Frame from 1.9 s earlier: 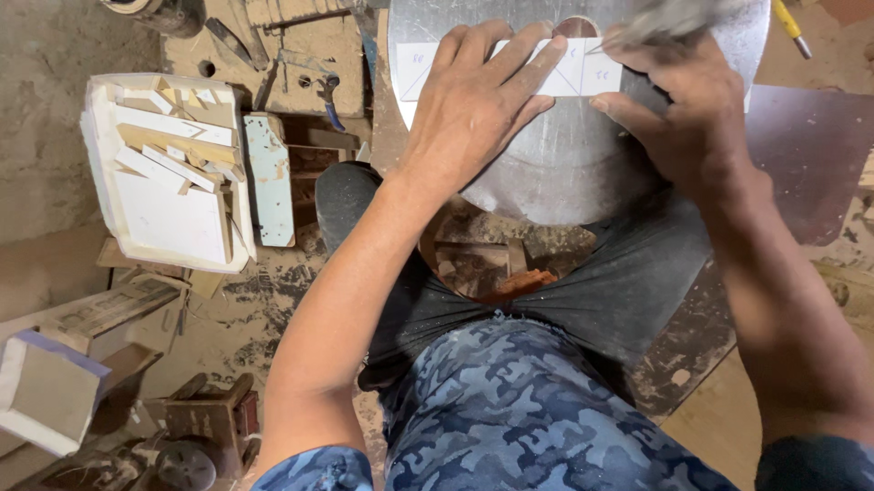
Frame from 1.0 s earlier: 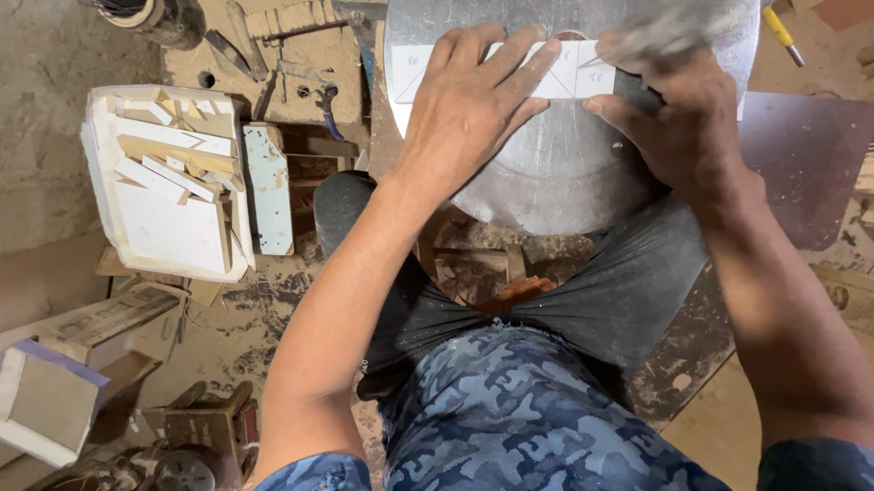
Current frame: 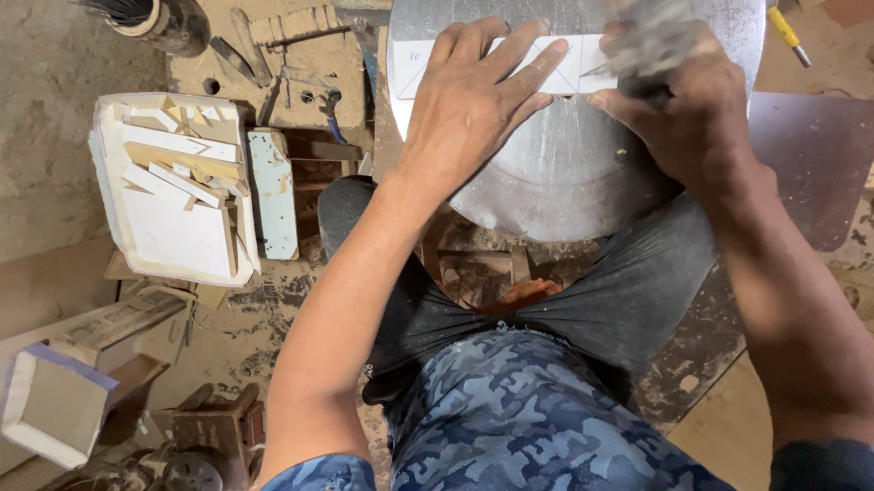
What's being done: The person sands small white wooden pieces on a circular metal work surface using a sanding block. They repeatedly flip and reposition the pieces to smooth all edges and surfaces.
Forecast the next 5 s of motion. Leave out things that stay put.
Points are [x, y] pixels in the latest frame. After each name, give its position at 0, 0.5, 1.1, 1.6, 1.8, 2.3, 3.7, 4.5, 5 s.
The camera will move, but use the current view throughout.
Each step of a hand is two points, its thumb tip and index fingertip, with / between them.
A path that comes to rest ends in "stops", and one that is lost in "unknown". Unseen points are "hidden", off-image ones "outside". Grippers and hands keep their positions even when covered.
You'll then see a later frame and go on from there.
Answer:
long white wooden strip with pencil marks: [505, 67] [501, 62] [502, 58] [510, 42] [481, 56] [314, 330] [564, 66] [567, 51] [569, 47]
small white rectangular wooden piece: hidden hidden hidden hidden hidden [252, 276] [235, 160] stops
left hand: [550, 103]/[563, 40] [551, 98]/[564, 36] [547, 89]/[562, 28] [554, 75]/[569, 13] [520, 78]/[530, 17] [318, 332]/[302, 321] [568, 109]/[568, 32] [575, 102]/[586, 23] [574, 97]/[584, 20]
right hand: [601, 98]/[623, 72] [601, 94]/[623, 58] [610, 80]/[622, 67] [619, 82]/[634, 43] [616, 88]/[637, 53] [287, 265]/[279, 230] [621, 95]/[614, 71] [624, 82]/[619, 62] [624, 75]/[618, 58]

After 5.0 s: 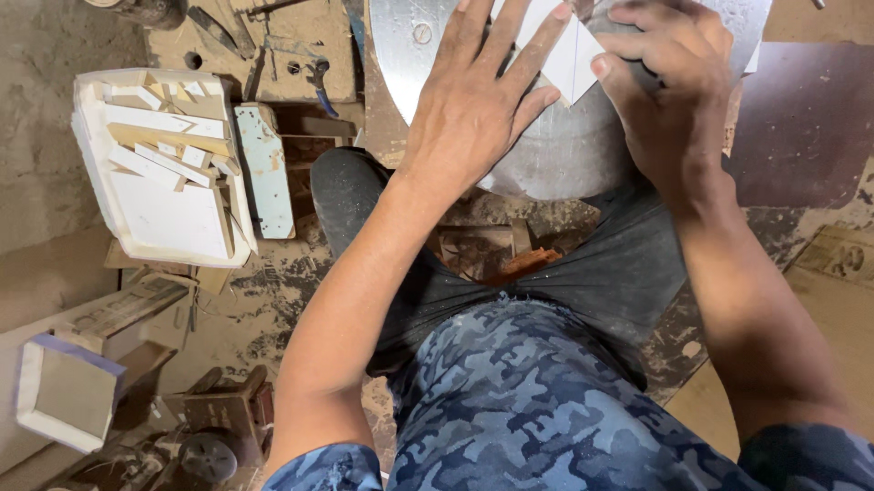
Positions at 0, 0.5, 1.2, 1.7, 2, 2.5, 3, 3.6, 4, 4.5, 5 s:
long white wooden strip with pencil marks: [549, 38] [548, 33] [545, 29] [543, 28] [543, 30] [545, 20] [542, 17] [550, 17] [550, 15] [558, 12] [558, 9]
left hand: [556, 92]/[564, 8] [556, 89]/[562, 2] [553, 84]/outside [552, 82]/outside [554, 80]/outside [554, 75]/outside [556, 76]/outside [558, 70]/outside [561, 67]/outside [563, 61]/outside [561, 56]/outside
right hand: [607, 69]/[601, 50] [602, 63]/[600, 47] [605, 66]/[605, 44] [601, 60]/[606, 43] [602, 58]/[603, 44] [603, 54]/[610, 43] [604, 52]/[610, 33] [607, 46]/[612, 28] [605, 40]/[613, 26] [609, 30]/[615, 20] [612, 22]/[624, 11]

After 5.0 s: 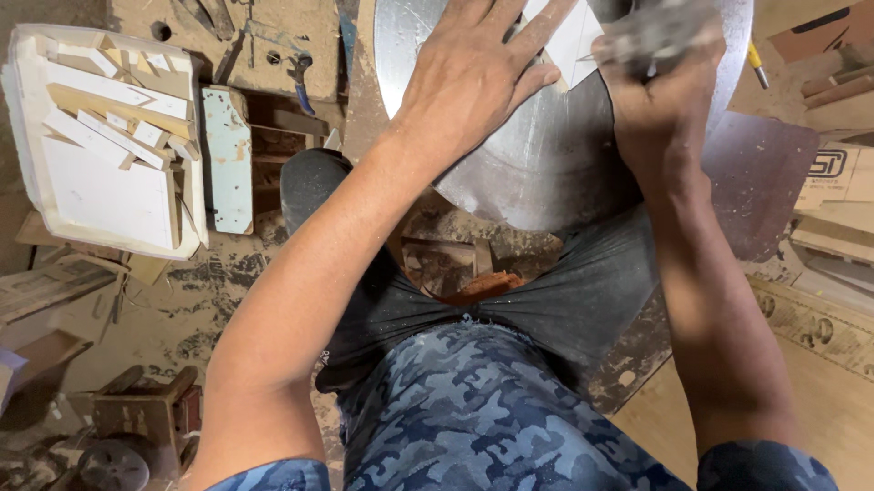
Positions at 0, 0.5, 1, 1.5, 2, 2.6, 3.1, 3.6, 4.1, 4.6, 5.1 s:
long white wooden strip with pencil marks: [557, 30] [561, 29] [564, 26] [573, 21] [574, 23] [491, 84] [418, 109] [539, 157] [593, 123] [565, 98] [561, 98]
small white triangular wooden piece: hidden hidden hidden hidden hidden [604, 123] [323, 217] hidden hidden hidden hidden
left hand: [555, 76]/outside [556, 72]/outside [564, 69]/outside [569, 62]/outside [567, 60]/outside [498, 122]/[519, 55] [305, 209]/[283, 175] [102, 139]/[67, 130] [546, 176]/[526, 113] [544, 156]/[513, 93] [543, 153]/[514, 87]
right hand: [606, 50]/[619, 41] [609, 46]/[621, 42] [621, 50]/[633, 34] [623, 39]/[638, 20] [633, 37]/[651, 16] [607, 144]/[630, 101] [428, 232]/[423, 193] [572, 211]/[567, 178] [574, 157]/[605, 114] [579, 126]/[591, 83] [581, 122]/[586, 90]

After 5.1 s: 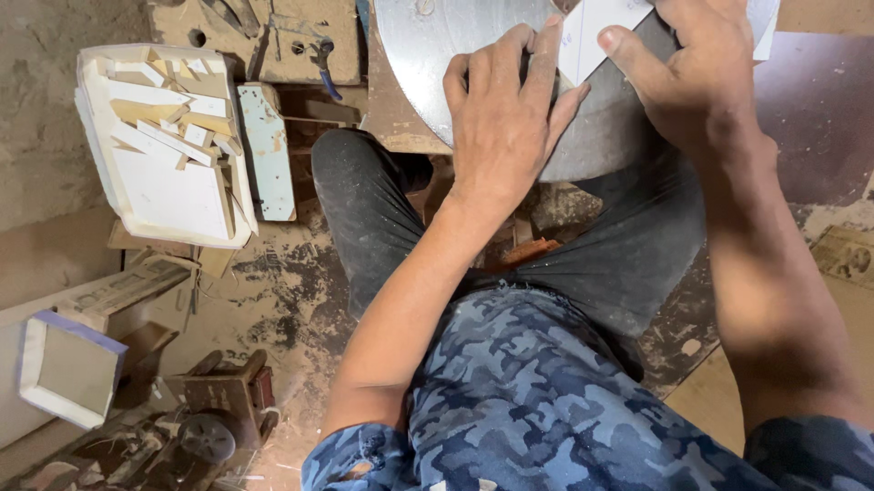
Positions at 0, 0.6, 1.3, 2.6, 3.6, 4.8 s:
long white wooden strip with pencil marks: [601, 25] [607, 13] [606, 9] outside outside outside
left hand: [582, 89]/[548, 18] [582, 85]/[551, 12] [584, 80]/[552, 7] [573, 67]/outside [575, 58]/outside [575, 45]/outside
right hand: [625, 48]/[630, 10] [627, 43]/[636, 1] [623, 34]/outside [609, 24]/outside [609, 16]/outside [611, 7]/outside

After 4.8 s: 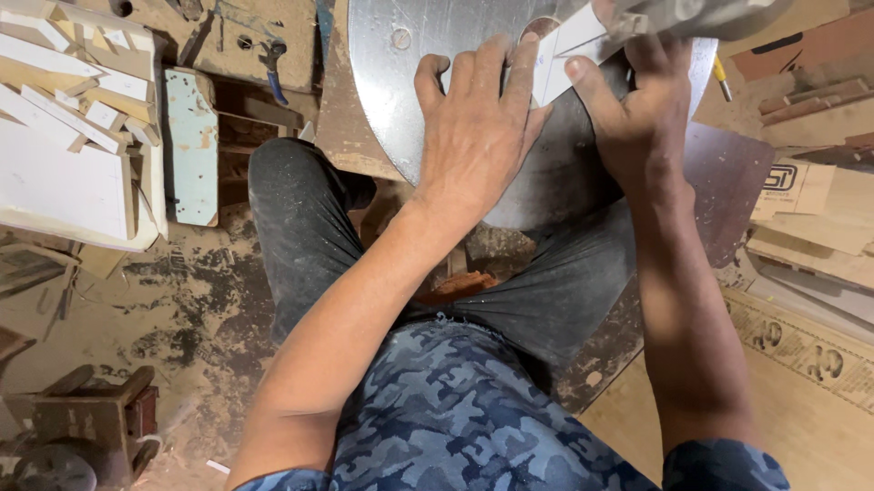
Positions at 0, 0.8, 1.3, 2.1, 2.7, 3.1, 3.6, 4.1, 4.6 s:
left hand: [545, 102]/[525, 35] [543, 97]/[525, 26] [548, 97]/[529, 24] [533, 128]/[547, 49] [531, 126]/[548, 44] [534, 127]/[552, 44] [540, 123]/[555, 37] [541, 120]/[554, 29] [545, 126]/[559, 33]
right hand: [579, 74]/[602, 38] [572, 66]/[596, 32] [581, 60]/[604, 47] [595, 60]/[612, 57] [597, 61]/[598, 61] [600, 99]/[598, 87] [603, 46]/[609, 54] [630, 89]/[615, 69] [599, 62]/[604, 48]

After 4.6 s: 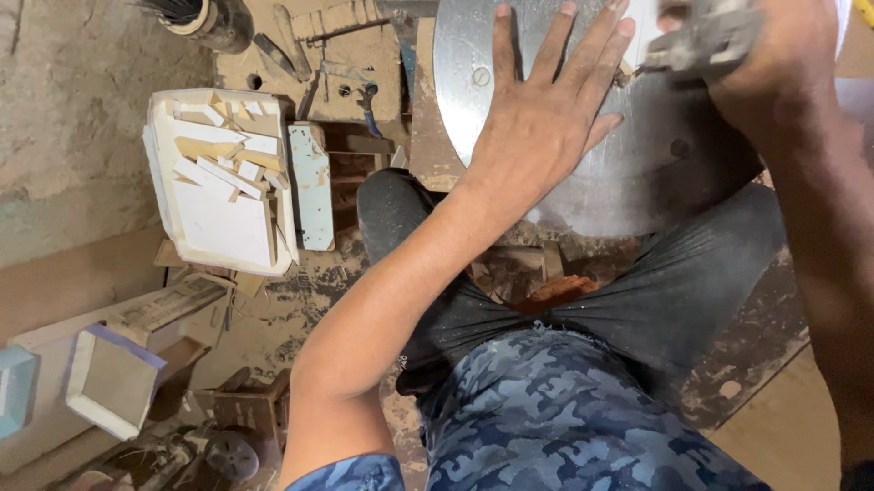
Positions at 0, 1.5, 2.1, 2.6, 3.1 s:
long white wooden strip with pencil marks: [642, 27] [242, 211] hidden hidden hidden
left hand: [618, 119]/[623, 23] [256, 211]/[255, 208] outside outside outside
right hand: [675, 43]/[680, 26] [475, 376]/[462, 344] [684, 89]/[696, 63] [823, 28]/[836, 8] outside

